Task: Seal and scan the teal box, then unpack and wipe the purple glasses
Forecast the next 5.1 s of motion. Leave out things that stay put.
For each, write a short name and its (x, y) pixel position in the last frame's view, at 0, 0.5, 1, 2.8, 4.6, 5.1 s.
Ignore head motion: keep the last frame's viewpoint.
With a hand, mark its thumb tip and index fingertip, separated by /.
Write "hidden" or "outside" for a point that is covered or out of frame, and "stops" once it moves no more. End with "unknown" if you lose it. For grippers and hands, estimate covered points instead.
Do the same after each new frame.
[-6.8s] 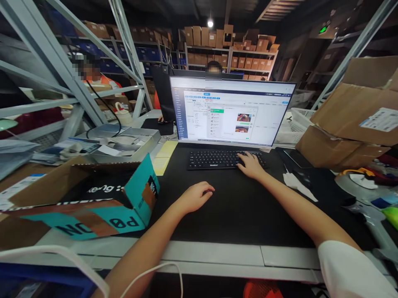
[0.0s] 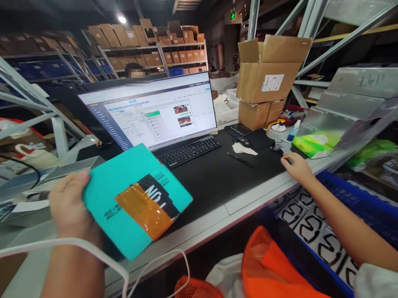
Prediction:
teal cardboard box: hidden (175, 185) (180, 182) (188, 164) (218, 163) (215, 168)
black marker pen: hidden hidden hidden hidden (250, 178) (254, 161)

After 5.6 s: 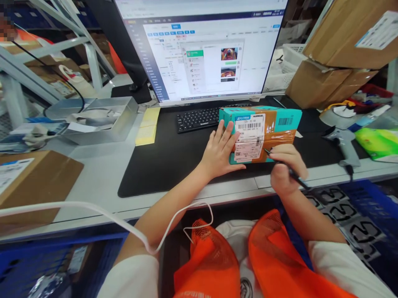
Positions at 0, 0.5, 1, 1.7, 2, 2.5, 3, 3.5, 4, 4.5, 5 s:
black marker pen: (287, 169) (265, 169) (265, 169) (264, 169) (265, 170) (265, 170) (269, 170) (268, 169) (268, 170) (270, 169) (274, 170)
left hand: (246, 167)/(242, 131) (241, 157)/(235, 128) stops
right hand: (277, 160)/(267, 152) (246, 156)/(247, 157) (246, 154)/(248, 156) (246, 156)/(247, 157) (246, 157)/(248, 158) (248, 157)/(250, 159) (250, 157)/(251, 157) (250, 156)/(251, 156) (249, 157)/(251, 158) (252, 157)/(254, 157) (255, 156)/(257, 157)

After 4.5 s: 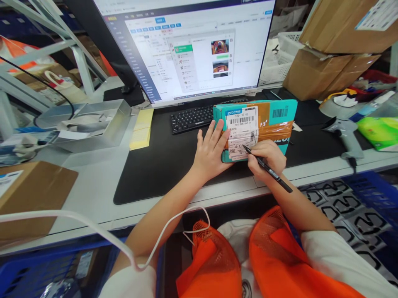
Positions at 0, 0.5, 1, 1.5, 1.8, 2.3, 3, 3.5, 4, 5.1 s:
teal cardboard box: (254, 130) (254, 131) (254, 130) (254, 130) (255, 131) (255, 130) (254, 130) (256, 132) (256, 136) (245, 132)
black marker pen: (267, 169) (272, 169) (270, 169) (269, 170) (270, 169) (271, 169) (273, 171) (337, 153) hidden (310, 135)
right hand: (248, 156)/(249, 156) (251, 155)/(253, 157) (250, 154)/(252, 156) (249, 156)/(250, 158) (251, 154)/(253, 156) (251, 155)/(252, 157) (252, 156)/(254, 159) (330, 135)/(317, 128) (292, 133)/(279, 128) (281, 133)/(276, 126)

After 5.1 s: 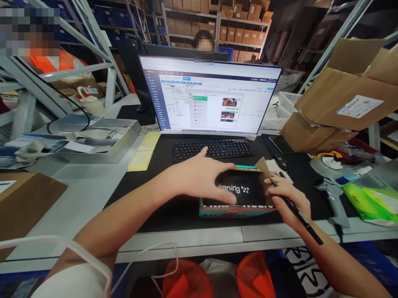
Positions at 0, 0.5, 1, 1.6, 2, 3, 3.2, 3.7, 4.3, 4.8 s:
teal cardboard box: (239, 190) (235, 184) (233, 185) (234, 187) (233, 187) (231, 187) (231, 189) (230, 188) (226, 186) (231, 185)
black marker pen: (296, 211) (297, 196) (290, 200) (290, 196) (282, 188) (272, 193) (271, 191) (271, 193) (268, 192) (264, 192)
right hand: (272, 198)/(268, 193) (282, 190)/(276, 179) (264, 194)/(269, 181) (279, 189)/(271, 173) (270, 180)/(265, 166) (258, 186)/(256, 169) (256, 186)/(255, 169) (258, 186)/(255, 173) (250, 185)/(248, 172) (249, 190)/(244, 177)

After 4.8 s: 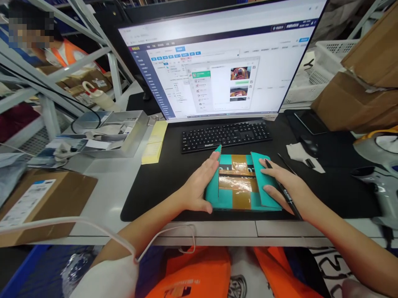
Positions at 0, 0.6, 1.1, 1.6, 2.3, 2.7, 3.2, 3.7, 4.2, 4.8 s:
teal cardboard box: (241, 183) (241, 183) (241, 184) (242, 191) (242, 187) (244, 195) (249, 182) (243, 184) stops
black marker pen: (284, 191) (277, 191) (276, 192) (275, 205) (274, 232) outside (378, 218) (302, 210) (300, 207) (288, 192)
left hand: (214, 214)/(218, 160) (227, 217)/(234, 172) (230, 214)/(235, 169) (206, 194)/(214, 175) (223, 174)/(233, 148) (226, 149)/(228, 146) (213, 165)/(211, 146) (233, 194)/(238, 170) (231, 185)/(220, 150) (218, 182)/(223, 177)

